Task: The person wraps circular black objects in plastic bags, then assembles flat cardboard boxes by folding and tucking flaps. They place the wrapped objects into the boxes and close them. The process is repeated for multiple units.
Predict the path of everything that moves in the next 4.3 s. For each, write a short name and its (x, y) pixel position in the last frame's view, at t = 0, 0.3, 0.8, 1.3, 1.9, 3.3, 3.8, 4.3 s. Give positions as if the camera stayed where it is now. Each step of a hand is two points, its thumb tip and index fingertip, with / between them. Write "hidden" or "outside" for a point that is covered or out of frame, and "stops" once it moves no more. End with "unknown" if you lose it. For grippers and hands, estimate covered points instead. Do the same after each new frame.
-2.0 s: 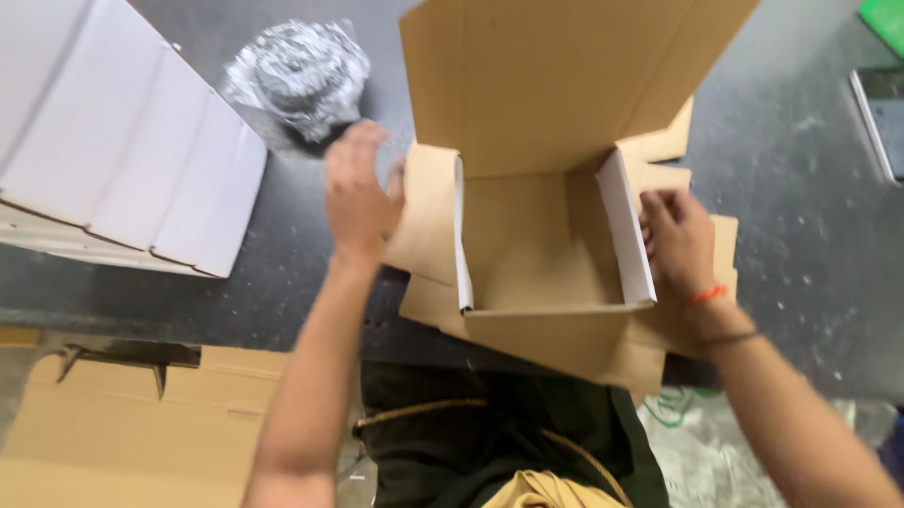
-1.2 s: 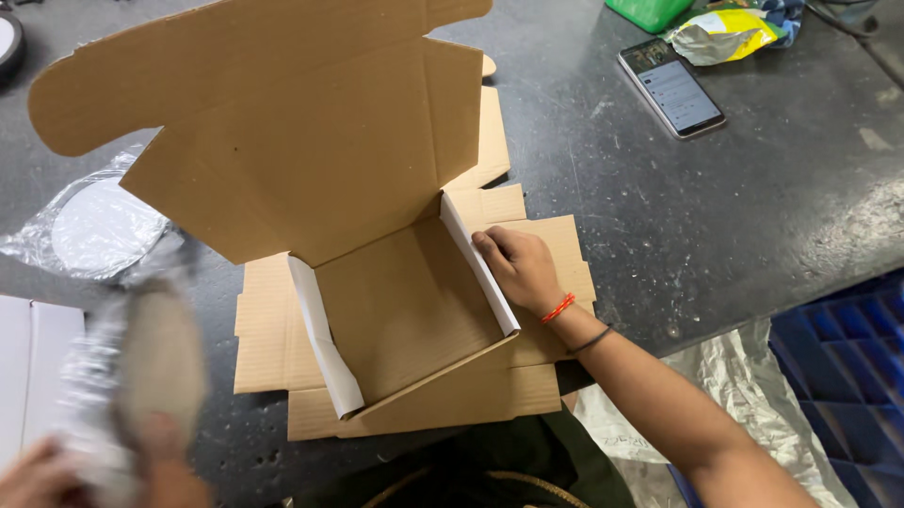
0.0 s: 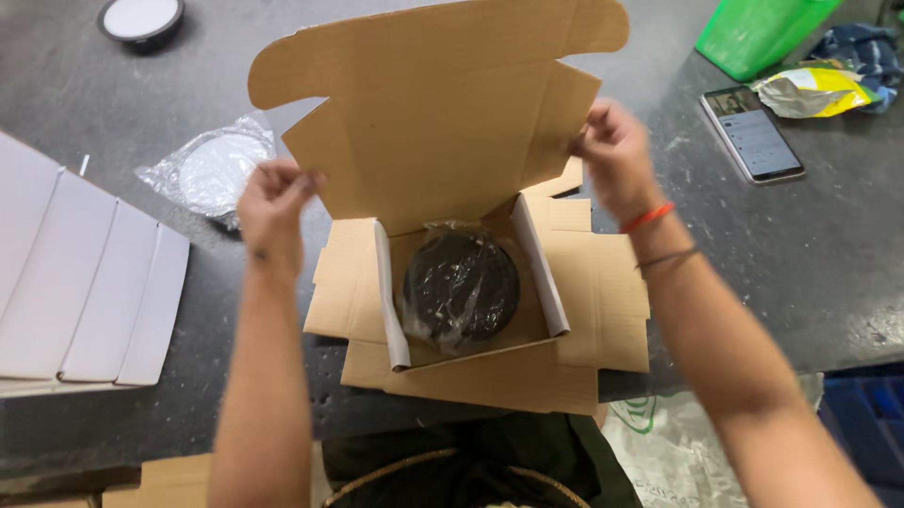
white cardboard mailer box: (459, 233) (461, 228) (476, 302) (476, 305) (462, 215) (478, 248) (292, 65) outside
left hand: (316, 171)/(301, 169) (360, 147)/(353, 121) (449, 271)/(432, 225) (427, 417)/(374, 362) (329, 202)/(321, 243) (431, 300)/(416, 261) (220, 149)/(215, 144) outside
right hand: (567, 138)/(571, 117) (548, 118)/(535, 86) (517, 281)/(489, 236) (575, 398)/(595, 336) (598, 205)/(585, 163) (609, 283)/(574, 245) (633, 241)/(612, 250) (619, 248)/(601, 261)

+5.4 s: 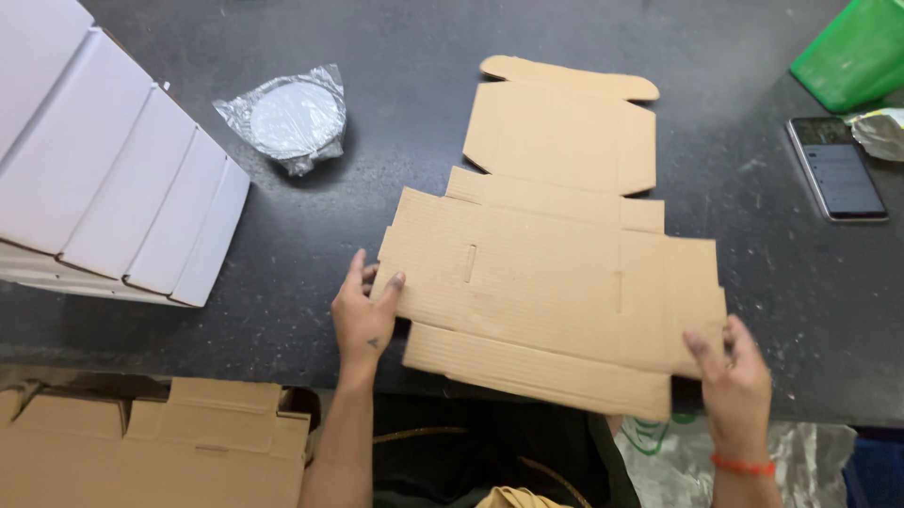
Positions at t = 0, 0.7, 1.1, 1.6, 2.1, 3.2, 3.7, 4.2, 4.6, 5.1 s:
white cardboard mailer box: (551, 247) (550, 240) (551, 235) (547, 247) (550, 253) (574, 246) (576, 232) (568, 251) (549, 250) (556, 247)
left hand: (401, 275)/(367, 250) (385, 279)/(358, 260) (457, 285)/(453, 262) (475, 276)/(465, 247) (476, 317)/(461, 274) (455, 302)/(455, 259) (496, 305)/(486, 264) (462, 240)/(456, 207) (585, 398)/(555, 366) (614, 395)/(555, 365)
right hand: (689, 335)/(701, 312) (703, 310)/(690, 297) (659, 319)/(648, 312) (581, 344)/(621, 292) (527, 332)/(530, 326) (475, 248)/(486, 232) (538, 273)/(534, 263) (635, 259)/(658, 258) (606, 251)/(624, 250) (658, 255)/(684, 227)

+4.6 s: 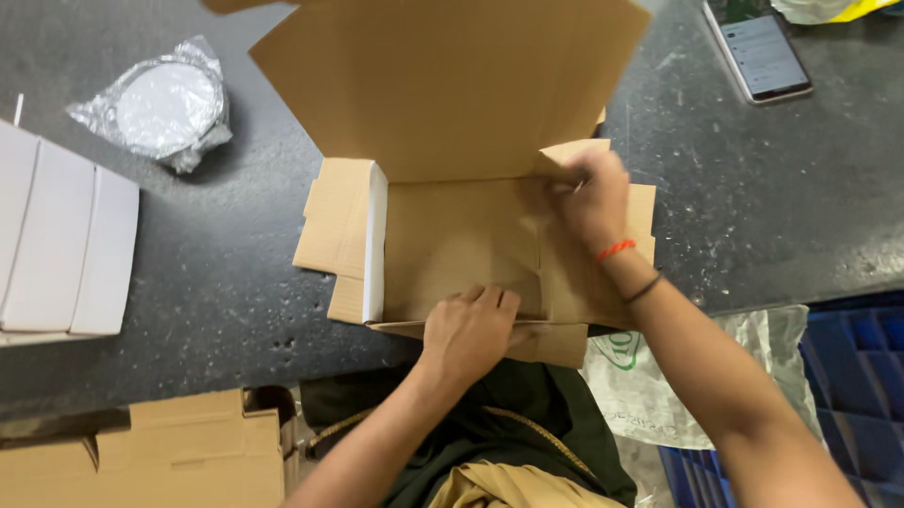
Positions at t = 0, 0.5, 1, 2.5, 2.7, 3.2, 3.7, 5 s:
plastic-wrapped round black light: (165, 109) (165, 109) (165, 109) (147, 57) (167, 173) (468, 227) (468, 227) hidden
white cardboard mailer box: (459, 198) (466, 193) (454, 187) (476, 184) (472, 184) (468, 162) (466, 166) (463, 113)
left hand: (539, 335)/(508, 310) (565, 326)/(507, 309) (568, 279)/(515, 239) (175, 95)/(123, 44) (121, 197)/(64, 174) (334, 112)/(277, 115) (318, 165)/(398, 117) (319, 114)/(322, 137)
right hand: (542, 184)/(560, 179) (586, 179)/(610, 143) (526, 150)/(531, 111) (556, 175)/(566, 182) (552, 172)/(562, 179) (575, 95)/(598, 54) (616, 92)/(535, 62) (596, 69)/(616, 93)

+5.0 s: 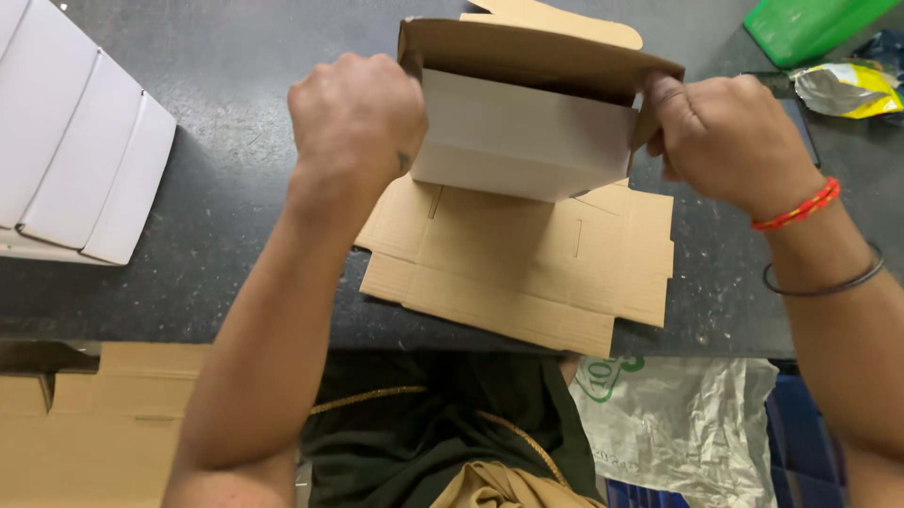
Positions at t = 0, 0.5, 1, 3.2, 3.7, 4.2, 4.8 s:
flat cardboard box blanks: (516, 247) (516, 247) (516, 247) (516, 247) (516, 247) (535, 189) (482, 258)
left hand: (386, 89)/(380, 112) (402, 49)/(375, 90) (467, 157)/(438, 20) unknown
right hand: (654, 106)/(665, 133) (661, 84)/(680, 118) (633, 109)/(666, 134) (604, 201)/(590, 208) (604, 207)/(590, 215) (662, 242)/(680, 236) (611, 389)/(619, 365)

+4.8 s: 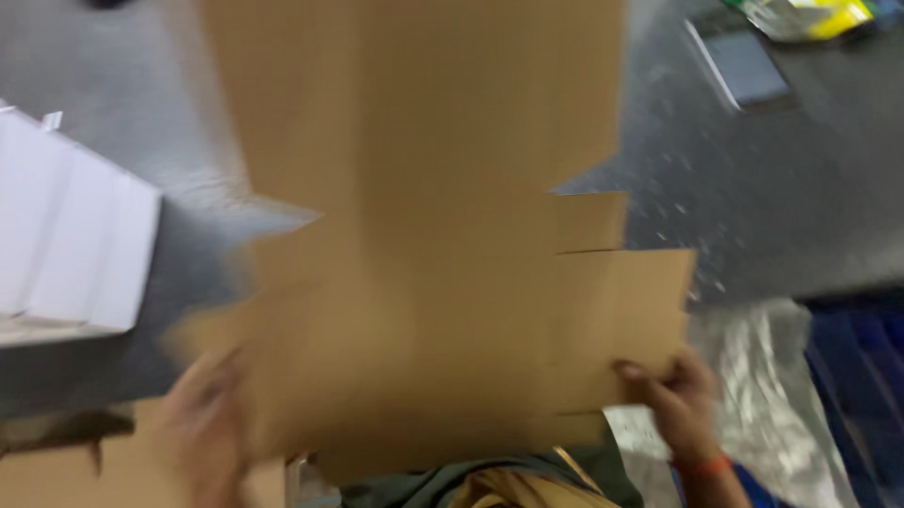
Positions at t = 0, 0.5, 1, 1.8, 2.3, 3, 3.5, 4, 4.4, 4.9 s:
white sack with green logo: (742, 395) (742, 395) (692, 375) (723, 505) outside (737, 383) stops
clear plastic bag: hidden hidden hidden hidden hidden (707, 466) (539, 362) (555, 355) (571, 349) (591, 341)
right hand: (620, 364)/(625, 339) (591, 346)/(591, 336) (642, 375)/(661, 368) (625, 461)/(634, 449) (559, 466)/(560, 448) outside/(720, 481) outside outside outside unknown

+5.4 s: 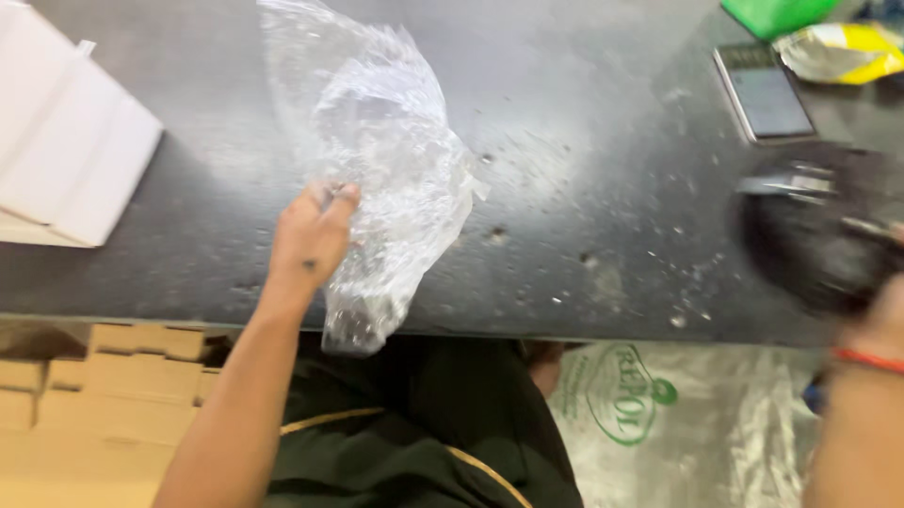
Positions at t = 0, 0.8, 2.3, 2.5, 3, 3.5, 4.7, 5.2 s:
clear plastic bag: (374, 162) (382, 183) (410, 162) (402, 162) (404, 142) (354, 135) (395, 95) (395, 95)
clear plastic bag: hidden (262, 260) (262, 260) (262, 260) (262, 260) (262, 260) (378, 270) (268, 193)
round black light with white face: (819, 226) (633, 175) (518, 259) (453, 258) (476, 202) (441, 186) (404, 85) (404, 85)
round black light with white face: (798, 243) (611, 181) (611, 181) (611, 181) (611, 181) (611, 181) (611, 181) (697, 156)
left hand: (351, 188)/(345, 187) (404, 215)/(403, 192) (480, 166)/(488, 164) (475, 177)/(493, 172) (426, 206)/(425, 196) (455, 138)/(454, 136) (446, 415)/(438, 315) (384, 212)/(376, 202)
right hand: (824, 209)/(863, 188) (455, 272)/(446, 249) (554, 296)/(557, 261) (487, 283)/(483, 259) (509, 213)/(500, 180) (445, 226)/(461, 185) (559, 241)/(600, 181) (699, 192)/(707, 185)

